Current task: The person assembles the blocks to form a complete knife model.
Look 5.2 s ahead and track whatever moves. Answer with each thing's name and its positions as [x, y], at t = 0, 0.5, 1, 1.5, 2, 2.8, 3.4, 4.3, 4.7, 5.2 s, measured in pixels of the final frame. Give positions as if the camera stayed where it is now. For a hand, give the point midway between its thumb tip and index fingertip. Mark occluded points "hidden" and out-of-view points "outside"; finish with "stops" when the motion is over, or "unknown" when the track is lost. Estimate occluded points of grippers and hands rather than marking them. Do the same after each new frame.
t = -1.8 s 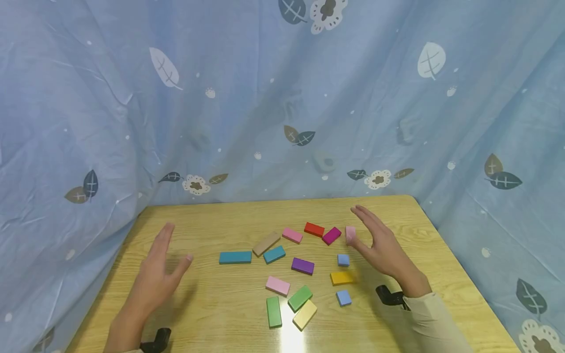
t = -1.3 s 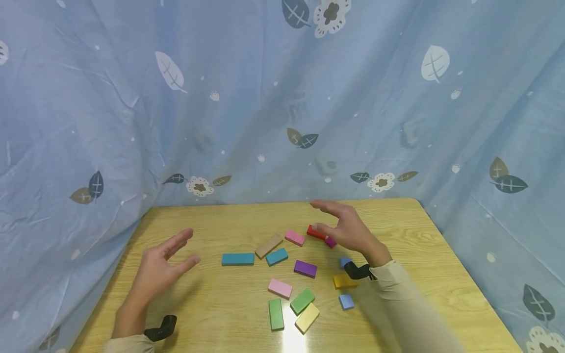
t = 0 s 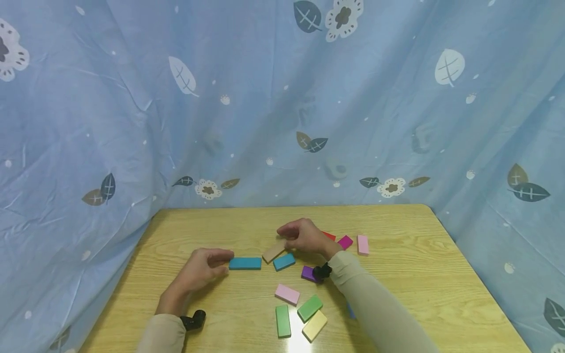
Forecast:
long teal block: [245, 264] [246, 264] [221, 262] [198, 269] [211, 270] [244, 266] [246, 266] stops
long natural wood block: [276, 250] [275, 250] [273, 246] [249, 266] [268, 264] [283, 263] stops
green block: [310, 309] [310, 309] [310, 309] [313, 306] [317, 303] [326, 296] stops
left hand: [232, 263] [236, 264] [209, 264] [185, 274] [199, 273] [234, 267] [237, 266] stops
right hand: [281, 240] [282, 244] [283, 241] [260, 264] [278, 265] [292, 265] stops

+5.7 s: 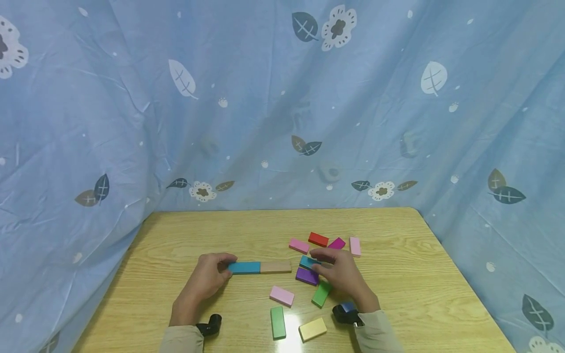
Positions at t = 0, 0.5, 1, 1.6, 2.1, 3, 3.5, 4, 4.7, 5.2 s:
right hand: [312, 263] [317, 265] [317, 265] [312, 262] [310, 266] [307, 267] [314, 268] [314, 282] stops

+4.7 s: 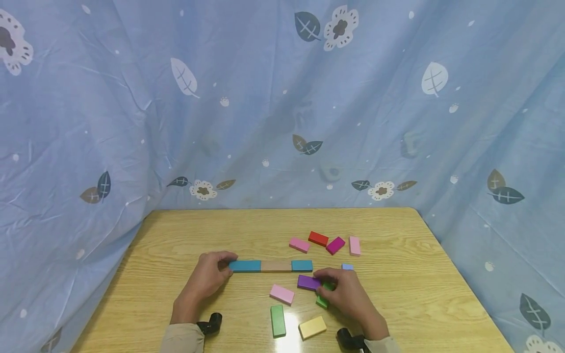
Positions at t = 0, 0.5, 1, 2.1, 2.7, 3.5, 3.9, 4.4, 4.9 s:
purple block: [309, 283] [308, 282] [324, 267] stops
right hand: [315, 286] [313, 284] [333, 269] [333, 263] [331, 266] [329, 266] [344, 259] [358, 267] [351, 268]

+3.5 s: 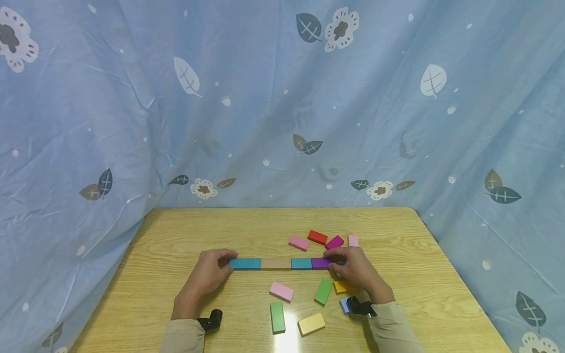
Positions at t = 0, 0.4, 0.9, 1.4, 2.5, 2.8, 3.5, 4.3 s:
small light blue square block: [346, 268] [346, 268] [346, 268] [346, 268] [375, 270] stops
orange-yellow block: [343, 286] [343, 286] [343, 286] [343, 286] [343, 286] [343, 286] [346, 286] [351, 277]
right hand: [328, 264] [343, 258] [357, 265] [349, 267] [382, 270] [368, 280] [353, 284] [361, 277]

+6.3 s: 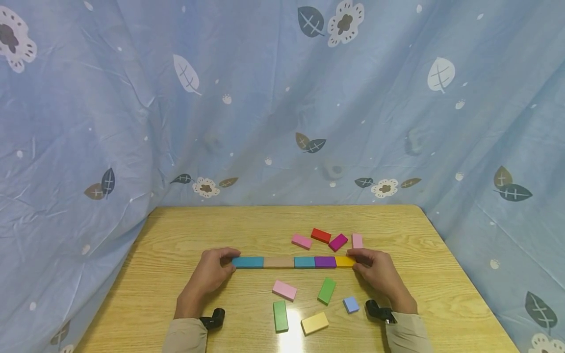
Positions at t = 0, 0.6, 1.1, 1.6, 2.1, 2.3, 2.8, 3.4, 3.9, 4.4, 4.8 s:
green block: [327, 291] [327, 291] [327, 291] [327, 291] [327, 293] [328, 296] [329, 293] [315, 274] stops
right hand: [353, 261] [354, 258] [333, 275] [335, 286] [328, 286] [332, 290] [336, 291] [324, 273] [320, 273] stops

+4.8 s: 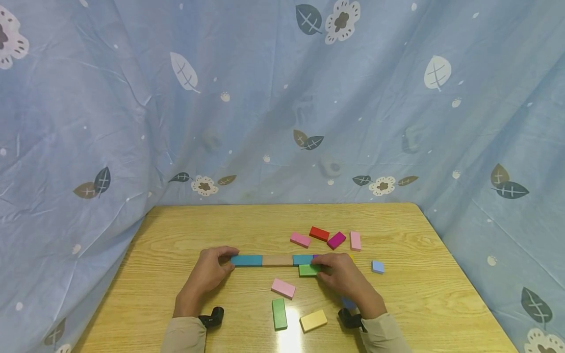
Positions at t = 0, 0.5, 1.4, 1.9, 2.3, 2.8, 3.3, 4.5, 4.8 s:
light pink block: [283, 288] [283, 288] [283, 288] [283, 288] [283, 288] [283, 288] [283, 288] [287, 272] [287, 272]
right hand: [317, 271] [316, 272] [315, 271] [315, 271] [315, 274] [299, 287] [291, 293] [291, 273] [288, 276]

